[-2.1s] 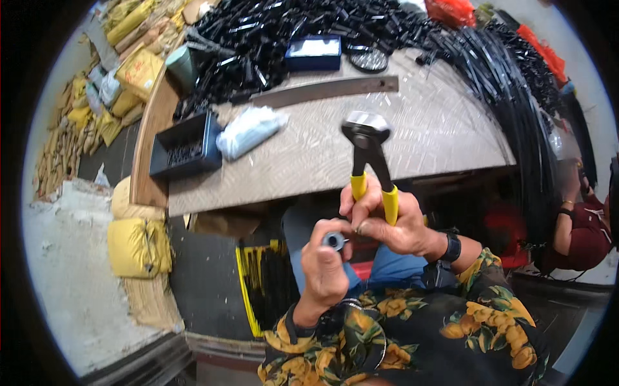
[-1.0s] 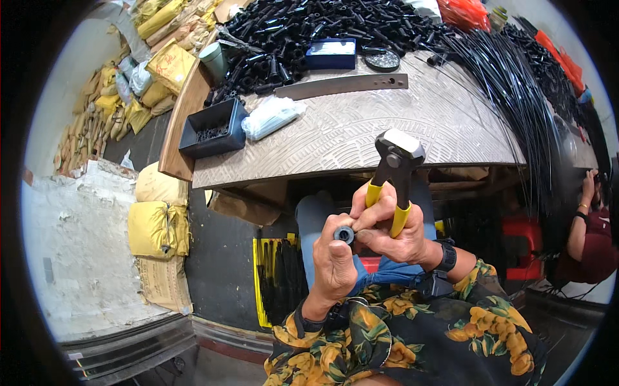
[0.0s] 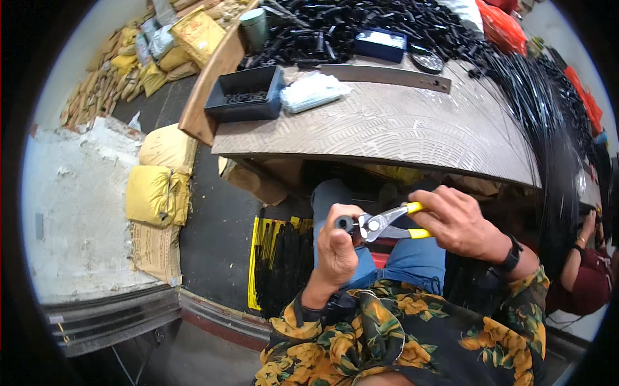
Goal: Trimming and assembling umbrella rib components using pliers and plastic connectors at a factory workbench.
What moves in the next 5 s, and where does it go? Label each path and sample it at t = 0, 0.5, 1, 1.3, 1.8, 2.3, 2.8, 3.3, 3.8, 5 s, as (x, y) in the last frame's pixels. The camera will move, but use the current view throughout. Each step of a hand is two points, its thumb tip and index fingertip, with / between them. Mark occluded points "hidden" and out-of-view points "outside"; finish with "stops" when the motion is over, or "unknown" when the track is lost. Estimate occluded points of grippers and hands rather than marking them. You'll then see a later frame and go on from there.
yellow-handled end-cutting pliers: (395, 223) (407, 209) (394, 216) (418, 224) (410, 200) (439, 115) stops
umbrella rib assembly with black plastic connector: (344, 225) (349, 223) (342, 224) (351, 231) (320, 217) hidden hidden hidden hidden hidden
left hand: (326, 233)/(352, 215) (347, 235)/(365, 209) (334, 231)/(362, 203) (341, 239)/(373, 219) (294, 229)/(324, 193) (171, 279)/(175, 258) (301, 213)/(292, 207) (331, 224)/(323, 216) (334, 224)/(326, 215) (329, 228)/(324, 219)
right hand: (426, 220)/(416, 208) (437, 205)/(429, 183) (429, 221)/(417, 209) (446, 242)/(434, 231) (427, 220)/(426, 199) (441, 139)/(451, 119) (518, 138)/(528, 126) (519, 131)/(528, 126) (541, 123)/(540, 121) (517, 120)/(524, 107)

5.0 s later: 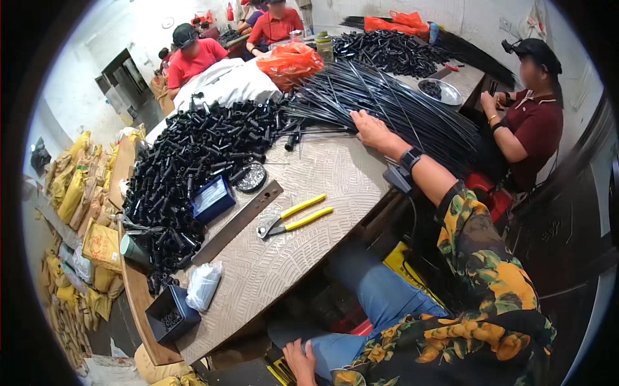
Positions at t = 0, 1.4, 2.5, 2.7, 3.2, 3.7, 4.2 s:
bundle of black umbrella ribs: hidden (378, 119) (358, 55) (346, 49) (322, 8) (307, 47) hidden
left hand: (310, 345)/(301, 341) (318, 338)/(313, 331) (336, 340)/(329, 333) (336, 339)/(329, 332) (338, 341)/(330, 333) (341, 338)/(333, 331) (333, 333)/(329, 325)
right hand: (360, 134)/(355, 118) (376, 131)/(375, 127) (352, 63)/(357, 59) (343, 55)/(343, 52) (320, 25)/(332, 2) (325, 74)/(314, 41) (325, 75)/(341, 54)

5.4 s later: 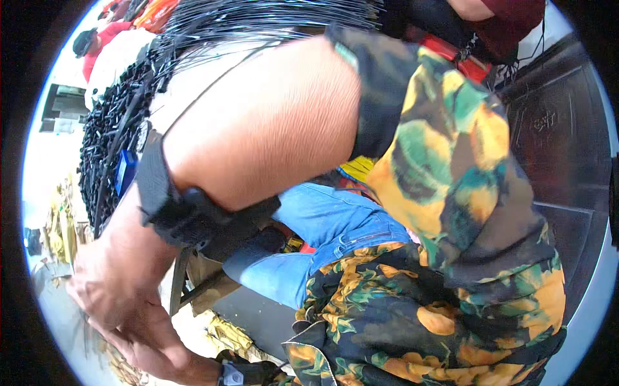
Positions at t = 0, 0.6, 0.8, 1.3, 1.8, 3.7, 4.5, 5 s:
bundle of black umbrella ribs: (92, 309) (197, 350) hidden hidden hidden outside (177, 369) (165, 375)
single hinged umbrella rib: hidden hidden hidden hidden hidden (100, 41) outside (181, 82)
left hand: (112, 333)/(111, 275) outside/(146, 377) outside outside outside outside (173, 375)/(181, 364) (163, 376)/(163, 361)
right hand: (138, 312)/(114, 281) (257, 267)/(236, 254) (334, 169)/(333, 166) (298, 144)/(298, 142) (292, 155)/(291, 154) unknown

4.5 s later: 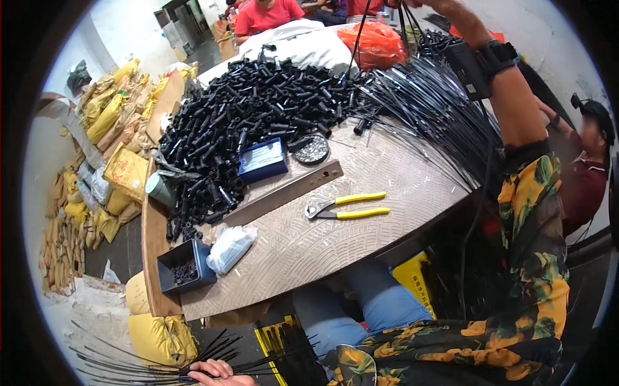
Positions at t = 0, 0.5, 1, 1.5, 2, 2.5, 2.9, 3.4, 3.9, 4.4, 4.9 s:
bundle of black umbrella ribs: (193, 372) (194, 379) (238, 319) (229, 279) (301, 200) (251, 212) (269, 220) (280, 236) (273, 236) (218, 250) (260, 246)
single hinged umbrella rib: (404, 29) (378, 141) (377, 151) stops
single black umbrella rib: hidden hidden hidden hidden hidden hidden hidden hidden (321, 242) (408, 68) hidden
left hand: (184, 374)/(203, 369) (193, 380)/(201, 364) (253, 326)/(249, 292) (250, 280)/(264, 265) (248, 227)/(282, 210) (246, 218)/(257, 188) (278, 222)/(287, 192) (295, 246)/(302, 209) (288, 226)/(290, 203) (229, 247)/(242, 229) (299, 251)/(294, 213)
right hand: (383, 19)/(381, 19) (362, 106)/(371, 103) (316, 338)/(306, 337) (353, 232)/(347, 234) (334, 207)/(339, 202) (319, 268)/(310, 257) (332, 288)/(321, 281) (317, 254)/(304, 248) (326, 251)/(326, 247) (395, 68)/(397, 73) (346, 229)/(340, 225)

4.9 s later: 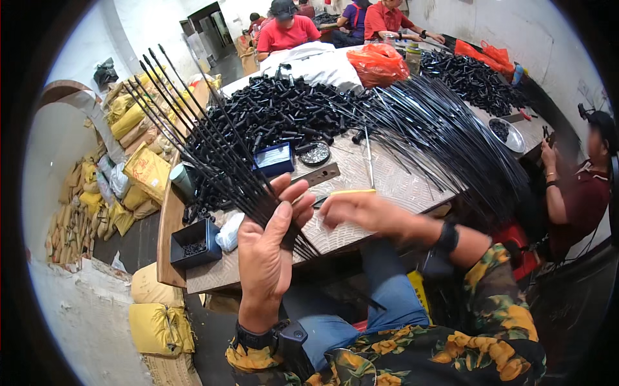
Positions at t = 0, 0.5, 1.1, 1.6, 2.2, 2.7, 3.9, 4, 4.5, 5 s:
bundle of black umbrella ribs: (256, 198) (257, 254) (295, 267) (300, 254) (314, 240) (285, 256) (311, 258) (309, 258) (311, 260) (305, 261)
left hand: (283, 202)/(285, 179) (271, 246)/(255, 219) (274, 212)/(279, 193) (262, 225)/(259, 199) (251, 179)/(262, 160) (285, 277)/(259, 203) (319, 261)/(313, 229) (320, 262)/(311, 227) (319, 264)/(308, 225) (318, 264)/(304, 226)
right hand: (332, 207)/(329, 206) (316, 287)/(307, 299) (330, 286)/(324, 290) (314, 279)/(307, 279) (326, 272)/(319, 273) (303, 279)/(301, 280) (279, 155)/(279, 153) (280, 155)/(280, 153) (280, 152)/(280, 153) (310, 174)/(301, 173)

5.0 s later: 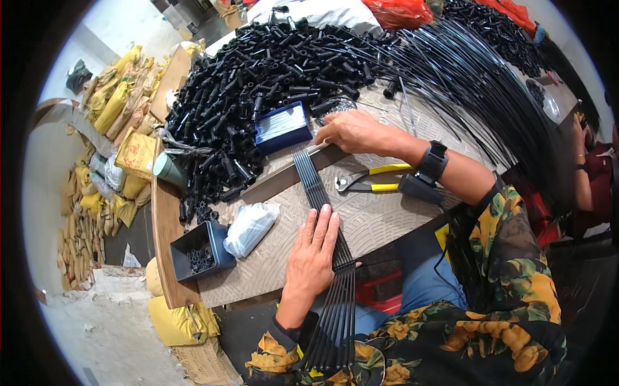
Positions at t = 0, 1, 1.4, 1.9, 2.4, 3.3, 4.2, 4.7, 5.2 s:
thin silver wire pin: (315, 150) (307, 150) (305, 153) (303, 158) (309, 155) (307, 157) (307, 156) (305, 157) (303, 159)
left hand: (355, 259)/(335, 216) (351, 258)/(332, 216) (362, 267)/(343, 219) (367, 273)/(338, 226) (366, 273)/(336, 226) unknown
right hand: (332, 143)/(320, 142) (312, 145)/(309, 143) (285, 120)/(284, 116) (321, 144)/(308, 145) (334, 140)/(322, 143) (331, 139)/(320, 143) (334, 138)/(325, 141) (335, 141)/(320, 144) (321, 146)/(316, 147)

